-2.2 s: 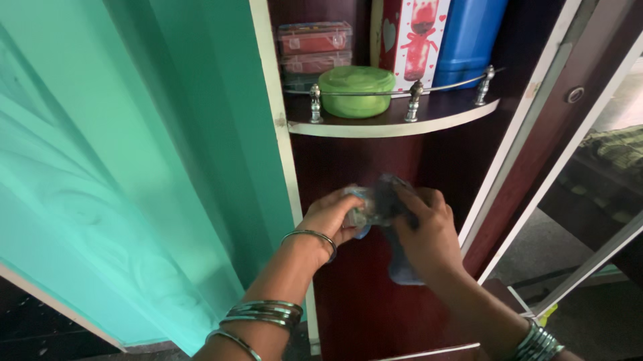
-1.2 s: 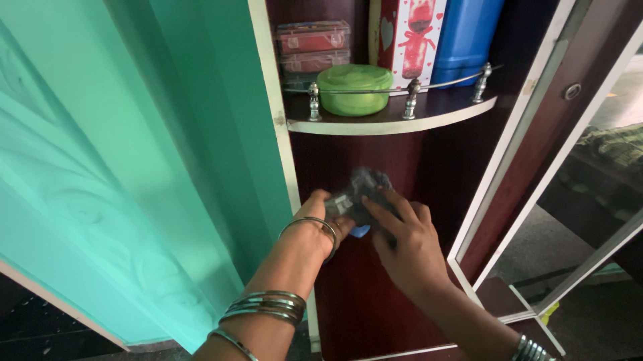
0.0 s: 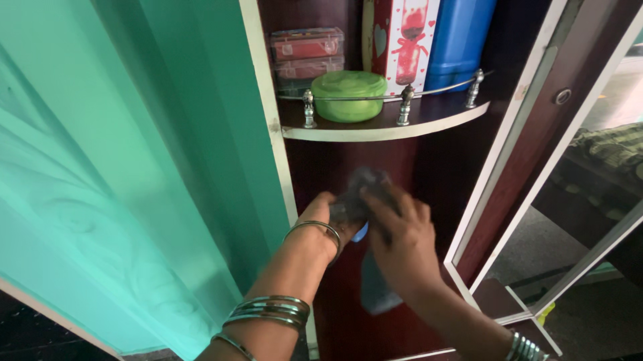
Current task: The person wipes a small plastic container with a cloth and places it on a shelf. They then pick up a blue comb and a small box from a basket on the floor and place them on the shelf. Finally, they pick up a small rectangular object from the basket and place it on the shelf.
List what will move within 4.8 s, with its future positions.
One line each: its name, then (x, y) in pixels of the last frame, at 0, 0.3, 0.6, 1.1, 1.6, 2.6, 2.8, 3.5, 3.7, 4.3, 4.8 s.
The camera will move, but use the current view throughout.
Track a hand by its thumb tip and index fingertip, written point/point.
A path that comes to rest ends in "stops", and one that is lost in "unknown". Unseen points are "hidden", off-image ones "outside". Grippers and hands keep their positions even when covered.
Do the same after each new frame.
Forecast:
small clear plastic container: (344, 210) (347, 208) (348, 205) (356, 202) (354, 233) (349, 230) (362, 214) (349, 212) (342, 201) (331, 158) (335, 196)
grey cloth: (374, 236) (383, 263) (384, 257) (391, 249) (383, 264) (374, 271) (398, 288) (375, 259) (376, 248) (328, 232) (388, 276)
left hand: (330, 194)/(343, 201) (331, 197)/(342, 206) (330, 195)/(348, 201) (337, 204)/(361, 215) (346, 212)/(368, 218) (336, 197)/(355, 211) (344, 194)/(362, 214) (339, 171)/(358, 184) (336, 151)/(352, 163) (313, 156)/(326, 165) (322, 170)/(340, 181)
right hand: (378, 230)/(364, 195) (384, 250)/(369, 210) (388, 241)/(376, 203) (402, 241)/(386, 202) (386, 253)/(372, 217) (378, 248)/(365, 216) (391, 230)/(380, 197) (376, 218)/(360, 181) (373, 198)/(357, 157) (336, 238)/(307, 196) (376, 215)/(360, 180)

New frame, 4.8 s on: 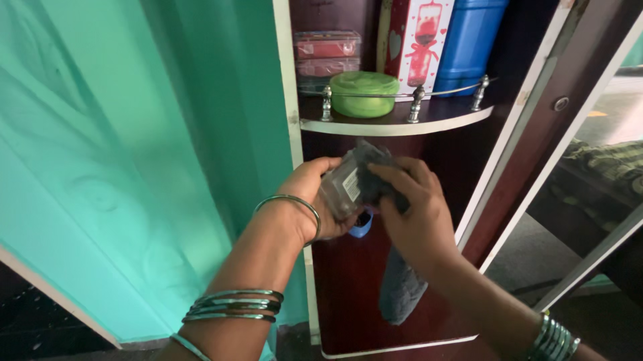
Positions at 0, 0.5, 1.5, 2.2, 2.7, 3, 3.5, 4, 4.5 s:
small clear plastic container: (349, 185) (344, 195) (356, 199) (347, 197) (352, 172) (349, 197) (341, 204) (355, 197) (333, 208)
grey cloth: (396, 256) (373, 259) (401, 260) (378, 252) (359, 262) (393, 254) (366, 258) (396, 252) (370, 262)
left hand: (338, 159)/(354, 171) (337, 169)/(350, 182) (349, 174)/(366, 191) (338, 174)/(350, 188) (329, 173)/(343, 184) (341, 175)/(354, 191) (333, 177)/(349, 192) (342, 186)/(371, 198) (314, 198)/(331, 209)
right hand: (388, 201)/(375, 168) (377, 215)/(366, 183) (399, 206)/(391, 178) (384, 212)/(373, 182) (359, 231)/(344, 203) (386, 205)/(375, 179) (375, 225)/(361, 205) (399, 207)/(392, 180) (367, 228)/(353, 203)

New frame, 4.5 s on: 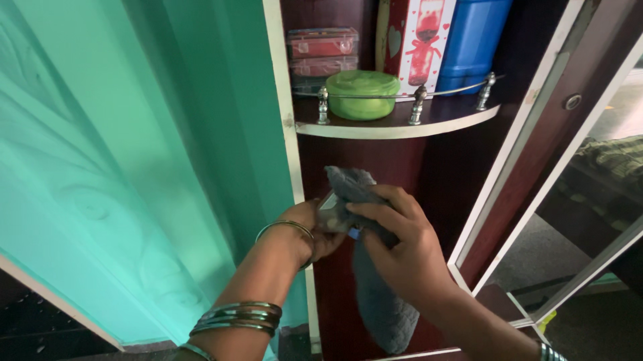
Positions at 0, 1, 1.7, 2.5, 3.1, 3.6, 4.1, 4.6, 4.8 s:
small clear plastic container: (333, 212) (342, 206) (348, 180) (350, 185) (352, 181) (355, 203) (340, 178) (204, 140) (170, 126)
grey cloth: (372, 271) (373, 266) (356, 233) (360, 249) (364, 254) (379, 231) (335, 245) (273, 170) (217, 132)
left hand: (313, 202)/(331, 212) (341, 182)/(346, 208) (331, 178)/(357, 189) (333, 180)/(357, 197) (341, 181)/(358, 194) (350, 171)/(370, 186) (321, 165)/(341, 183) (171, 109)/(220, 130) (128, 94)/(186, 117)
right hand: (368, 235)/(353, 208) (379, 235)/(369, 214) (366, 246)/(348, 225) (377, 249)/(352, 225) (377, 240)/(355, 211) (392, 200)/(379, 161) (357, 256)/(328, 222) (299, 137)/(262, 88) (236, 113)/(184, 54)

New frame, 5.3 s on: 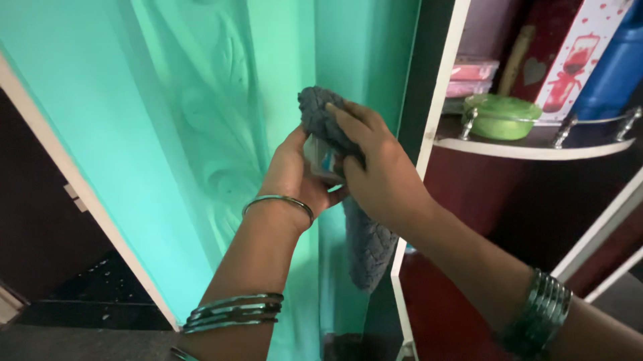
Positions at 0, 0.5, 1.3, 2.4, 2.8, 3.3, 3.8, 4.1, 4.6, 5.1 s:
small clear plastic container: (323, 156) (319, 136) (381, 194) (457, 207) (452, 208) (423, 165) (470, 209) (471, 157) (481, 196) (470, 154)
grey cloth: (360, 211) (317, 194) (416, 229) (527, 189) (505, 256) (466, 233) (521, 242) (505, 223) (545, 238) (492, 214)
left hand: (307, 121)/(334, 126) (294, 133)/(326, 138) (382, 143)/(403, 157) (436, 156)/(456, 142) (429, 145)/(454, 153) (407, 142)/(435, 158) (465, 163)/(485, 176) (450, 153)/(479, 158) (471, 162)/(485, 163) (449, 148)/(480, 156)
right hand: (358, 160)/(331, 105) (335, 218)/(303, 171) (435, 180)/(424, 118) (546, 212)/(520, 147) (507, 225)/(481, 173) (481, 256)/(456, 216) (549, 216)/(554, 147) (531, 244)/(503, 198) (577, 211)/(577, 156) (521, 241)/(495, 200)

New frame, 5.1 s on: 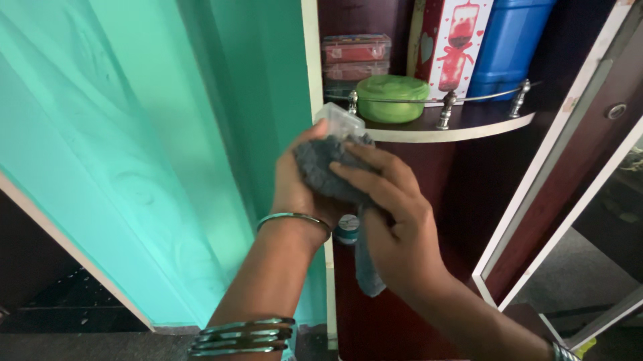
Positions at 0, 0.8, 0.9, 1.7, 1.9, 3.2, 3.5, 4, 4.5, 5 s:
small clear plastic container: (340, 127) (351, 146) (354, 147) (358, 197) (362, 199) (291, 134) (330, 153) (299, 153) (257, 119) (256, 142)
grey cloth: (342, 186) (360, 192) (354, 197) (387, 235) (391, 240) (387, 236) (363, 192) (334, 211) (273, 192) (195, 156)
left hand: (316, 123)/(352, 129) (324, 149)/(357, 146) (326, 141)/(364, 145) (342, 153)/(370, 159) (346, 156)/(376, 162) (258, 111)/(307, 109) (297, 132)/(330, 129) (268, 131)/(302, 132) (227, 97)/(262, 95) (237, 90)/(273, 90)
right hand: (375, 210)/(339, 171) (401, 214)/(362, 183) (386, 220)/(352, 190) (401, 190)/(370, 155) (406, 185)/(375, 151) (382, 173)/(362, 140) (365, 128)/(369, 80) (338, 172)/(310, 138) (326, 144)/(301, 106) (233, 125)/(229, 85)

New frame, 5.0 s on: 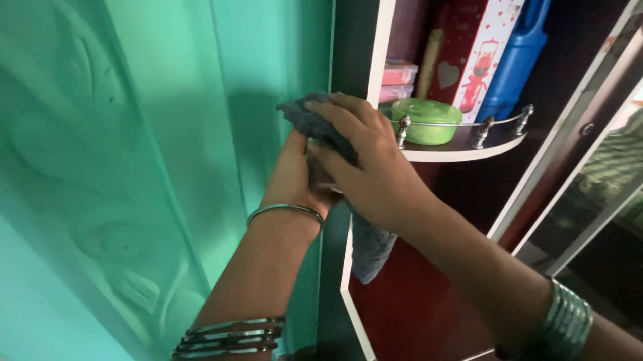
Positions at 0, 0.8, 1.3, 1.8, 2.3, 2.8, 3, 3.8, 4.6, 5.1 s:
small clear plastic container: (320, 168) (329, 132) (341, 141) (419, 148) (481, 167) (496, 130) (492, 109) (427, 45) (414, 45) (397, 47)
grey cloth: (354, 201) (352, 218) (413, 285) (458, 278) (513, 293) stops
left hand: (303, 111)/(338, 112) (301, 120)/(339, 127) (313, 125)/(353, 118) (389, 119)/(437, 128) (498, 145)/(489, 147) (507, 94)/(491, 110) (532, 96)/(500, 91) (450, 44)/(393, 23) (411, 35)/(360, 28) (393, 50)/(355, 41)
right hand: (321, 153)/(314, 108) (383, 204)/(337, 179) (441, 254)/(408, 234) (454, 229)/(440, 215) (537, 127)/(491, 130) (543, 104)/(518, 99) (536, 89)/(512, 85) (469, 38)/(465, 32) (451, 38)/(451, 19) (434, 49)/(436, 30)

